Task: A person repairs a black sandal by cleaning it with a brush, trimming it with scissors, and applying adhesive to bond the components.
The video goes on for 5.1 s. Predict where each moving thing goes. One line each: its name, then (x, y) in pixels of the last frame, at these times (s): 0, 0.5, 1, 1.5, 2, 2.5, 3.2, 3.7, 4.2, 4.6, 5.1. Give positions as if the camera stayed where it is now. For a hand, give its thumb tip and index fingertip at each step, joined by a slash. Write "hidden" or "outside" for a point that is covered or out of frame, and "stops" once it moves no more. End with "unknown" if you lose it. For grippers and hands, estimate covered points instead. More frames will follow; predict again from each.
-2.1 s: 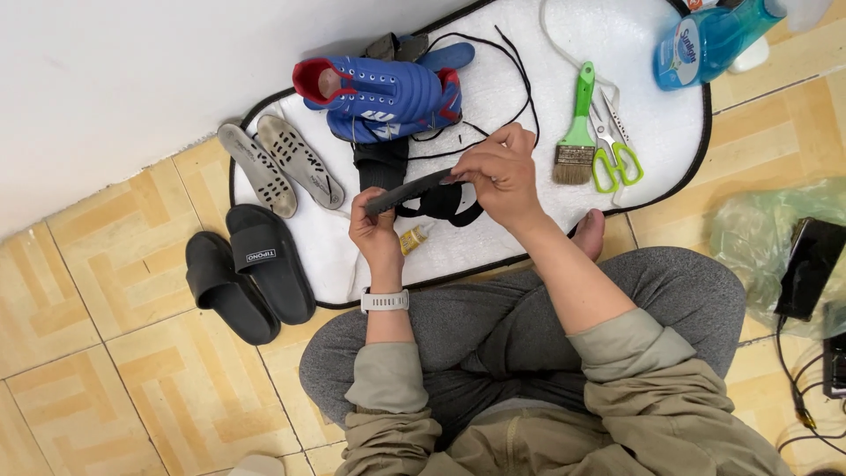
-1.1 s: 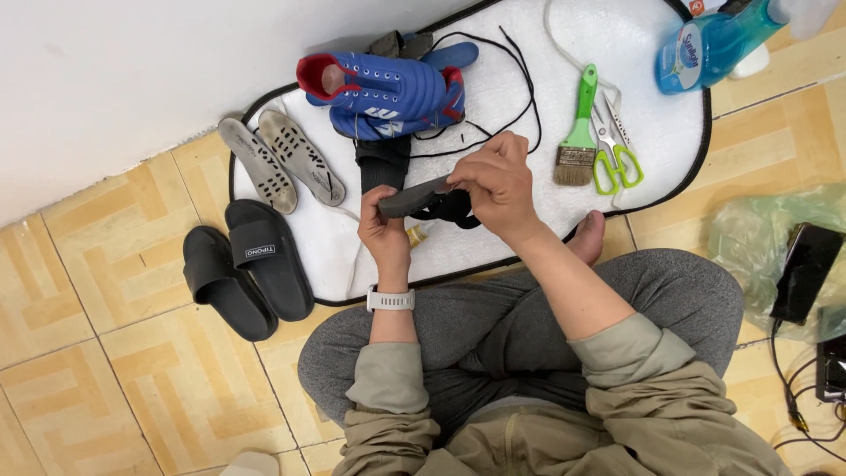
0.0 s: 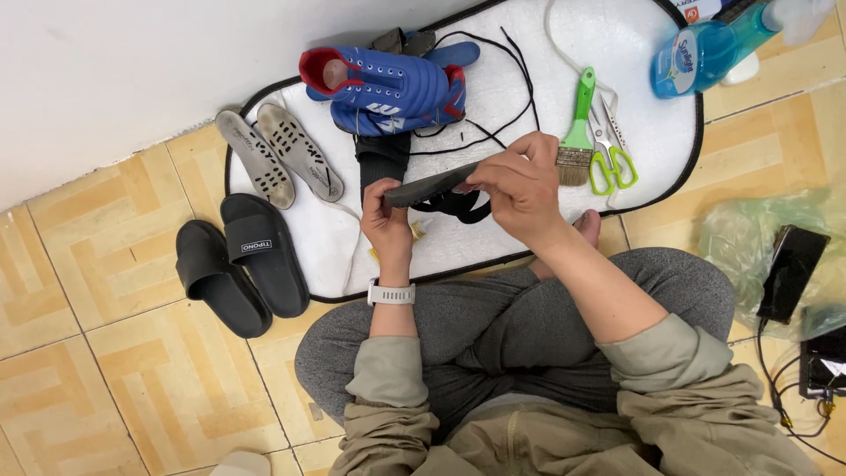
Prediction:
black strapped sandal: (438, 189) (452, 189) (457, 186) (457, 185) (452, 184) (456, 184) (462, 185) (459, 184) (459, 188) (452, 187) (449, 190)
reddish-brown sandpaper piece: (464, 188) (475, 190) (497, 169) (490, 172) (463, 195) (479, 188) (486, 190) (479, 190) (488, 184) (486, 176) (475, 181)
left hand: (409, 188)/(402, 188) (415, 190)/(411, 192) (411, 186)/(413, 185) (414, 183)/(416, 185) (418, 185)/(418, 187) (417, 188)/(418, 187) (418, 186)/(422, 187) (422, 185)/(423, 184) (417, 187)/(419, 185) stops
right hand: (470, 167)/(467, 182) (483, 167)/(477, 184) (508, 149)/(500, 165) (506, 147)/(492, 166) (482, 166)/(462, 191) (504, 158)/(481, 181) (519, 159)/(492, 184) (503, 162)/(484, 184) (509, 157)/(489, 181) (500, 154)/(488, 171) (489, 155)/(472, 175)

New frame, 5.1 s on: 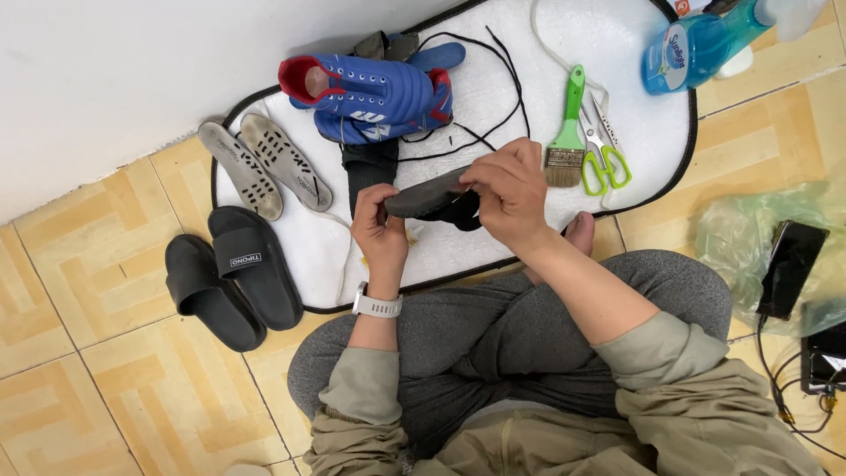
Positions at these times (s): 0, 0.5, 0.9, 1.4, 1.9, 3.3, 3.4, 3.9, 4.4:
black strapped sandal: (436, 197) (431, 192) (425, 190) (419, 207) (416, 167) (426, 229) (439, 235) (440, 219) (434, 215)
reddish-brown sandpaper piece: (461, 188) (473, 171) (464, 174) (445, 180) (434, 178) (466, 189) (460, 225) hidden hidden
left hand: (401, 193)/(401, 190) (398, 193)/(388, 194) (396, 192)/(396, 198) (453, 201)/(433, 201) (367, 196)/(414, 163) (386, 225)/(434, 213) (385, 229)/(437, 211) (392, 226)/(434, 201) (401, 224)/(422, 208)
right hand: (474, 161)/(458, 182) (474, 157)/(474, 169) (464, 166)/(462, 171) (447, 175)/(445, 177) (443, 183)/(443, 177) (439, 246)/(444, 244) (456, 212)/(462, 208) (466, 223)/(474, 226) (466, 238)/(474, 239)

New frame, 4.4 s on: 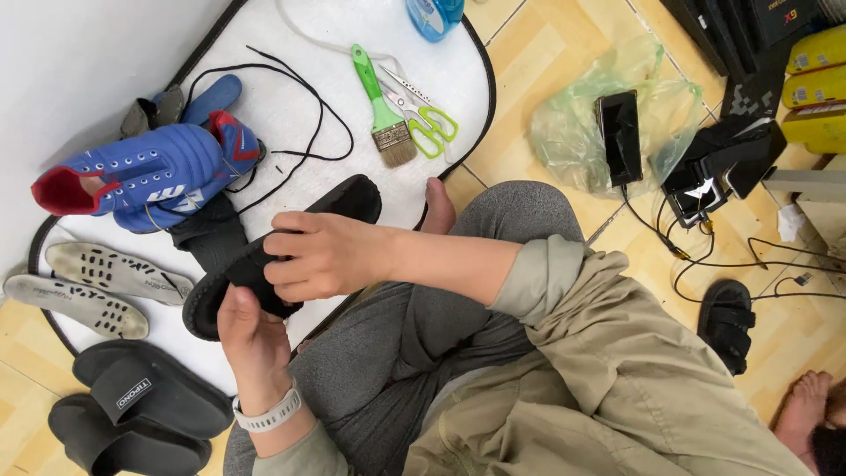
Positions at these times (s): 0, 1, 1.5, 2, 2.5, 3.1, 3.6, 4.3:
black strapped sandal: (271, 264) (270, 261) (266, 266) (256, 284) (270, 282) (262, 297) (284, 281) (258, 297)
reddish-brown sandpaper piece: hidden (251, 258) (248, 262) (262, 272) (233, 315) (257, 251) (236, 279) (246, 252)
black smartphone: (620, 138) (601, 124) (574, 64) (523, 113) stops
green plastic bag: (611, 126) (588, 110) (565, 63) (491, 117) stops
left hand: (236, 293)/(256, 264) (246, 275)/(244, 266) (240, 281)/(241, 271) (267, 280)/(259, 261) (233, 293)/(250, 261) (203, 309)/(275, 280) (237, 297)/(260, 265) (218, 302)/(279, 296)
right hand: (264, 290)/(287, 280) (583, 165)/(624, 137) (561, 110)/(602, 77) (247, 286)/(238, 289) (231, 292)/(229, 300) (248, 224)/(256, 234) (229, 342)/(250, 338) (255, 304)/(258, 290)

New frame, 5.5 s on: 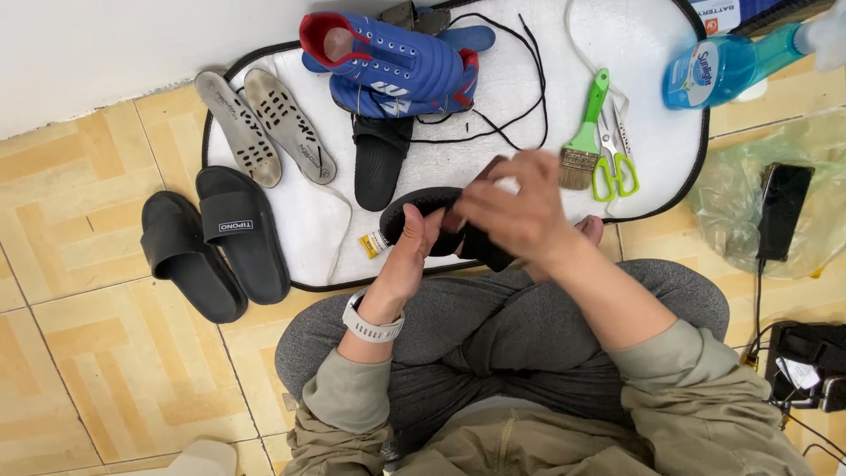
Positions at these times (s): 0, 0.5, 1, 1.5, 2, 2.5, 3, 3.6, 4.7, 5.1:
black strapped sandal: (452, 225) (453, 217) (451, 225) (441, 221) (446, 218) (449, 221) (461, 228) (469, 233) (450, 216) (453, 224)
reddish-brown sandpaper piece: (481, 182) (478, 205) (504, 168) (476, 181) (459, 211) (476, 189) (466, 203) (473, 193) (483, 185) (498, 167)
left hand: (412, 206)/(462, 188) (411, 206)/(461, 191) (409, 207)/(475, 213) (395, 193)/(450, 190) (407, 189)/(452, 185) (416, 184)/(442, 184) (423, 179)/(461, 177) (417, 199)/(486, 223) (412, 194)/(438, 188) (421, 188)/(457, 180)
right hand: (472, 227)/(457, 209) (444, 251)/(452, 252) (471, 205)/(471, 201) (445, 217)/(451, 218) (428, 259)/(436, 257) (441, 238)/(454, 235) (455, 197)/(468, 191) (471, 179)/(477, 182) (449, 221)/(454, 221) (458, 188)/(466, 201)

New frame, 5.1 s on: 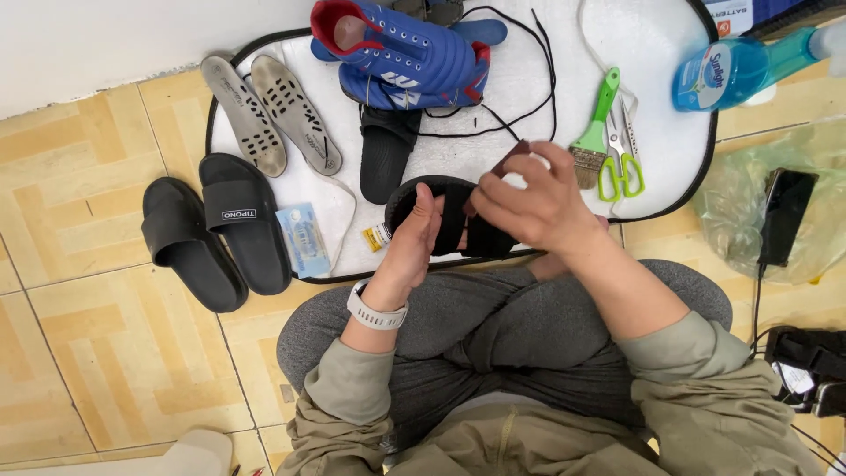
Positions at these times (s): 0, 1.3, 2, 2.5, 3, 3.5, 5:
black strapped sandal: (460, 218) (464, 205) (468, 188) (457, 163) (458, 174) (458, 209) (448, 219)
reddish-brown sandpaper piece: (509, 161) (488, 196) (513, 143) (502, 164) (526, 171) (515, 190) (481, 201)
left hand: (430, 180)/(465, 175) (431, 206)/(472, 191) (383, 189)/(470, 166) (369, 201)/(444, 155) (394, 210)/(448, 165) (428, 220)/(452, 180) (415, 195)/(447, 227)
right hand: (468, 181)/(476, 195) (448, 235)/(455, 238) (535, 127)/(523, 141) (519, 147)/(511, 156) (485, 198)/(487, 208) (473, 219)/(478, 231) (481, 182)/(485, 190)

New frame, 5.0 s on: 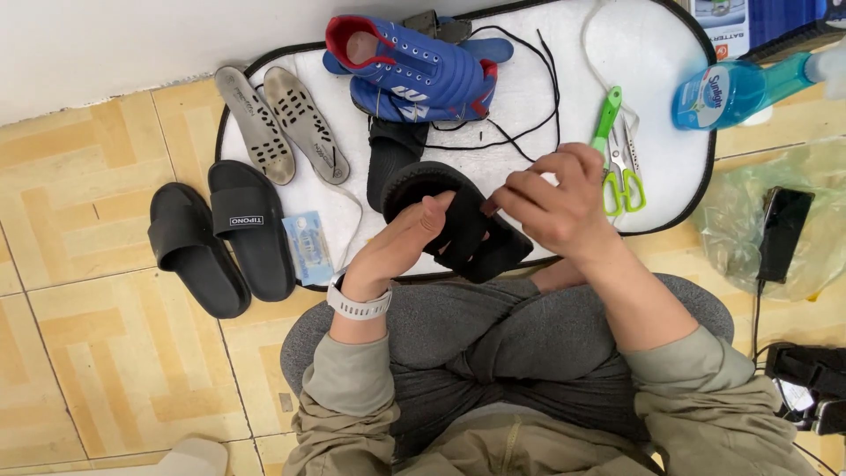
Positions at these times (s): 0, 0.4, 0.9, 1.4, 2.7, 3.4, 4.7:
black strapped sandal: (459, 222) (458, 224) (456, 221) (459, 217) (479, 220) (463, 214) (477, 220)
reddish-brown sandpaper piece: (492, 206) (484, 234) (490, 209) (476, 249) (499, 184) (489, 195) (495, 183)
left hand: (429, 197)/(457, 231) (432, 203)/(455, 237) (424, 199)/(456, 227) (443, 209)/(472, 185) (435, 168)/(474, 169) (435, 163)/(469, 180) (429, 167)/(473, 179)
right hand: (493, 187)/(496, 196) (492, 239)/(481, 225) (492, 195)/(496, 197) (475, 252)/(474, 243) (495, 165)/(505, 177) (452, 245)/(458, 245) (489, 182)/(494, 177)

